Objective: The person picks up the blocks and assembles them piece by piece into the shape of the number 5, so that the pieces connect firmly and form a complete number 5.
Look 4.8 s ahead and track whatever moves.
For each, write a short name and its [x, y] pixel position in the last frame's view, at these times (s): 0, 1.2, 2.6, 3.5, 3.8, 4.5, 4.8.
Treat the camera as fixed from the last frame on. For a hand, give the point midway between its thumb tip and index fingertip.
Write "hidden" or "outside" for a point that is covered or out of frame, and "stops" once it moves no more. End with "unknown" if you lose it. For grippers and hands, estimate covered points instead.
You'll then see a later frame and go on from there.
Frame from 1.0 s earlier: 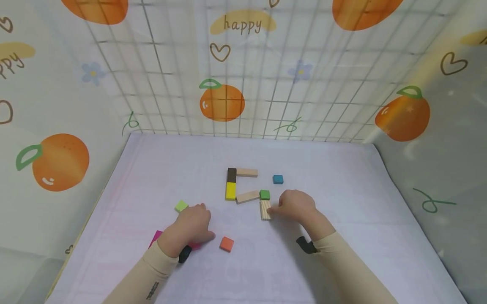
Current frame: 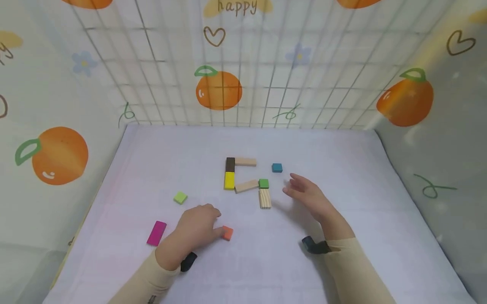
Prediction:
orange square block: [227, 233] [232, 237] [235, 237] [245, 233] [248, 231] [212, 208] [199, 204]
left hand: [238, 220] [246, 240] [248, 239] [256, 234] [258, 232] [224, 209] [210, 214]
right hand: [299, 180] [298, 189] stops

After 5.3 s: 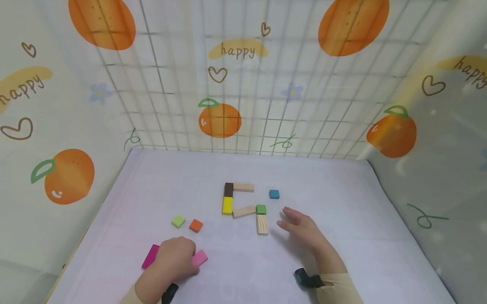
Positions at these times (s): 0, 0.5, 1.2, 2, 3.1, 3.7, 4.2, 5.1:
light pink rectangular block: [199, 258] [239, 268] [258, 255] [260, 248] [260, 246] stops
magenta rectangular block: [150, 256] [150, 256] [150, 256] [150, 256] [150, 256] [150, 256] [150, 256] [157, 248]
left hand: [212, 261] [250, 271] [268, 254] [270, 246] [269, 247] [269, 246] [268, 245] [175, 252]
right hand: [293, 212] [293, 212] [293, 212] [296, 210] [305, 207] stops

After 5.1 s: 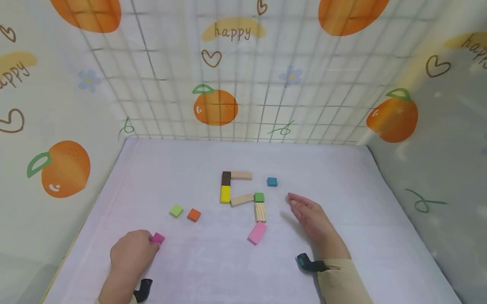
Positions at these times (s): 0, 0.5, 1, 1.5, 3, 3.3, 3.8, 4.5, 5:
magenta rectangular block: [156, 240] [204, 246] [231, 246] [235, 246] [239, 244] [239, 244] [241, 242] stops
blue square block: [272, 182] [272, 182] [272, 182] [272, 182] [272, 182] [272, 180] [261, 177] [257, 174] [257, 175]
left hand: [174, 243] [221, 244] [247, 243] [251, 242] [253, 242] stops
right hand: [304, 195] [303, 195] [303, 194] [302, 195] [296, 188] [289, 180] [276, 177] [272, 175] [272, 175]

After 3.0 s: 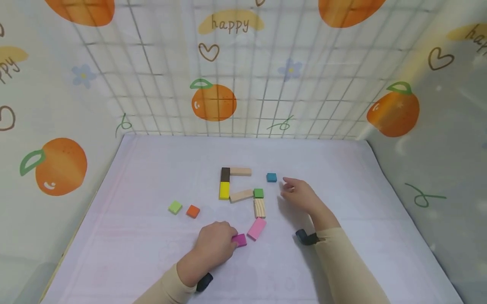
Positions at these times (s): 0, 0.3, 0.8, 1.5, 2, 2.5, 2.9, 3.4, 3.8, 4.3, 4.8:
orange square block: [193, 211] [193, 211] [193, 211] [193, 211] [193, 211] [193, 211] [193, 211] [194, 211] [204, 214] [213, 234] [215, 237]
blue square block: [272, 177] [271, 177] [260, 173] [256, 171] stops
left hand: [252, 238] [253, 237] [254, 236] [254, 237] [256, 238] [256, 237] [247, 228] [213, 210] [220, 215] [228, 225] [230, 227]
right hand: [296, 184] [288, 176] [276, 174] [272, 171] [271, 171] [270, 170] [281, 171] [299, 171] stops

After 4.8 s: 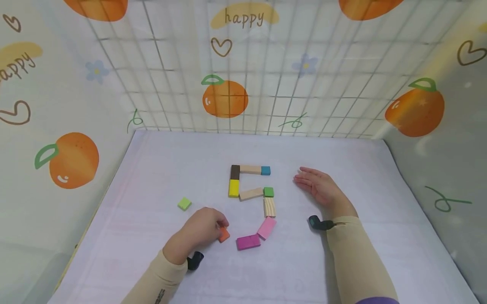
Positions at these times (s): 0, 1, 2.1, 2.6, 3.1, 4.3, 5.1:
lime green square block: [184, 203] [184, 203] [184, 203] [184, 203] [184, 203] [184, 203] [215, 211]
left hand: [239, 226] [240, 226] [242, 231] [242, 232] [243, 232] [227, 208] [230, 210]
right hand: [313, 170] [312, 170] [312, 170] [312, 169] [299, 181] [283, 195] [283, 193]

